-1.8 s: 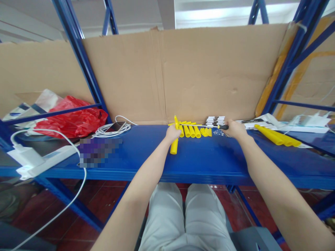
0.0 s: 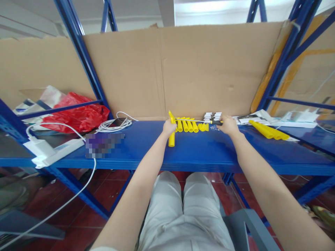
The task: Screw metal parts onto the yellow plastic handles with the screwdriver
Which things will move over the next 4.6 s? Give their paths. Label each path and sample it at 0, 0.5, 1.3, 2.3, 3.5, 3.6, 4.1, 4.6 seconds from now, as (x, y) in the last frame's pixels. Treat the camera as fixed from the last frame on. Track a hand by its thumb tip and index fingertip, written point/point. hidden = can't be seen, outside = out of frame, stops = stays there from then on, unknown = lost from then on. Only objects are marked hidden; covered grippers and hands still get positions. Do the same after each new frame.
screwdriver with black and yellow grip: (206, 122) (206, 121) (205, 121) (206, 121) (188, 132) stops
left hand: (174, 126)/(176, 123) (174, 126)/(176, 123) (174, 126)/(176, 123) (174, 126)/(176, 124) (180, 126)/(183, 122) stops
right hand: (217, 124)/(217, 120) (217, 124)/(217, 121) (217, 124)/(218, 119) (218, 125)/(217, 123) (187, 120)/(185, 119) (185, 118)/(183, 118) (186, 118)/(185, 119) (196, 118)/(194, 120)

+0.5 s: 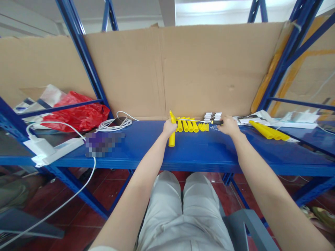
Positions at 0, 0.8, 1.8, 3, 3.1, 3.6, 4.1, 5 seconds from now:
yellow plastic T-shaped handle: (172, 132) (172, 133) (172, 133) (176, 134) (176, 134) (177, 134) (176, 135) (208, 128)
screwdriver with black and yellow grip: (206, 122) (205, 122) (207, 122) (188, 133) stops
left hand: (174, 127)/(176, 123) (174, 127)/(176, 124) (175, 127)/(176, 124) (180, 126)/(184, 123) (181, 126)/(184, 123) (182, 127)/(185, 125) (180, 128)/(183, 125) (214, 127)/(216, 125)
right hand: (217, 125)/(217, 122) (218, 124)/(218, 119) (218, 126)/(218, 124) (187, 121)/(185, 120) (185, 119)/(183, 119) (186, 119)/(185, 119) (197, 119)/(194, 120) (220, 126)/(218, 126)

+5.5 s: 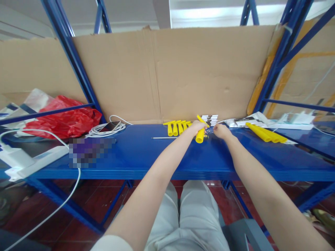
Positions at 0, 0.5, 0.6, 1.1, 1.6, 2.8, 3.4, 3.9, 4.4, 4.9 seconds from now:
yellow plastic T-shaped handle: (201, 131) (172, 136) (170, 135) (172, 137) stops
screwdriver with black and yellow grip: (178, 138) (178, 138) (178, 138) (178, 138) (178, 138) (182, 137) (204, 121) stops
left hand: (207, 129)/(208, 126) (175, 127)/(175, 122) (172, 128)/(172, 122) (174, 131)/(173, 123) (175, 131)/(174, 123) stops
right hand: (215, 130)/(212, 130) (212, 134)/(206, 132) (212, 133)/(207, 132) (212, 133)/(208, 132) (212, 132)/(208, 133) (200, 139)/(198, 137) (222, 117)/(219, 116) (223, 119)/(221, 117) stops

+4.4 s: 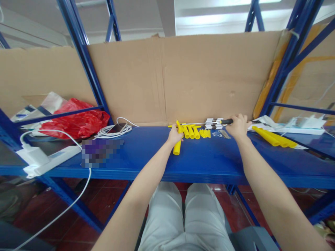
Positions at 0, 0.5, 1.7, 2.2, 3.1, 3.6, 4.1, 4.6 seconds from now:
left hand: (183, 135)/(179, 125) (182, 134)/(179, 125) (178, 133)/(177, 123) stops
right hand: (228, 123)/(226, 121) (227, 123)/(225, 121) (222, 125)/(223, 122) (222, 129)/(224, 124) (221, 127)/(221, 122) (219, 128)/(223, 125) (223, 126)/(224, 123) (220, 127)/(219, 125)

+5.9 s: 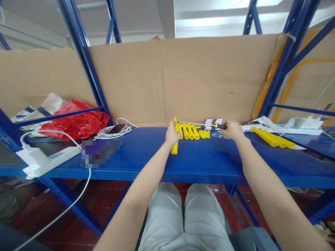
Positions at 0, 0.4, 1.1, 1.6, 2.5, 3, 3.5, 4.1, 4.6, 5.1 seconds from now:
screwdriver with black and yellow grip: (210, 125) (210, 126) (210, 126) (210, 125) (210, 126) (210, 127) (210, 128) (210, 128) (208, 131) (198, 139)
left hand: (178, 133)/(177, 122) (177, 132)/(176, 122) (178, 132)/(177, 122) (178, 132)/(177, 123) (177, 132)/(176, 122) (178, 132)/(177, 122) (178, 132)/(177, 122) (177, 131)/(176, 122) (174, 128)/(171, 117) (179, 129)/(178, 118)
right hand: (221, 128)/(221, 125) (221, 129)/(220, 126) (223, 128)/(221, 125) (221, 129)/(222, 124) (221, 130)/(220, 126) (220, 131)/(222, 127) (221, 132)/(221, 129) (221, 131)/(223, 128) (220, 134)/(221, 131) (207, 142)/(208, 139)

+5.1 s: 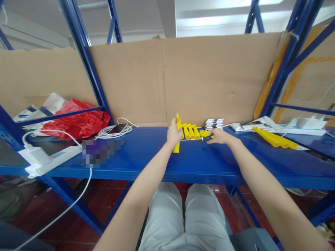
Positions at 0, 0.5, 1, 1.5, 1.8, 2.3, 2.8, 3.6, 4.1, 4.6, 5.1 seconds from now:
yellow plastic T-shaped handle: (178, 136) (186, 140) (187, 140) (185, 139) (182, 139) (183, 138) (183, 139) (183, 139) (191, 140) (216, 137) (209, 134)
left hand: (180, 129)/(179, 118) (190, 138)/(194, 127) (192, 139)/(196, 127) (190, 135)/(193, 124) (185, 134)/(186, 123) (186, 134)/(187, 124) (187, 135)/(188, 124) (188, 135)/(189, 123) (198, 135)/(197, 127) (223, 131)/(222, 128) (214, 128)/(213, 126)
right hand: (208, 142)/(209, 139) (196, 134)/(197, 134) (196, 129)/(198, 130) (198, 129)/(200, 130) (215, 130)/(214, 132) (222, 136)/(222, 138) (223, 136)/(221, 137) (222, 135)/(220, 135) (222, 132)/(220, 134) (227, 127)/(225, 127) (223, 133)/(220, 132)

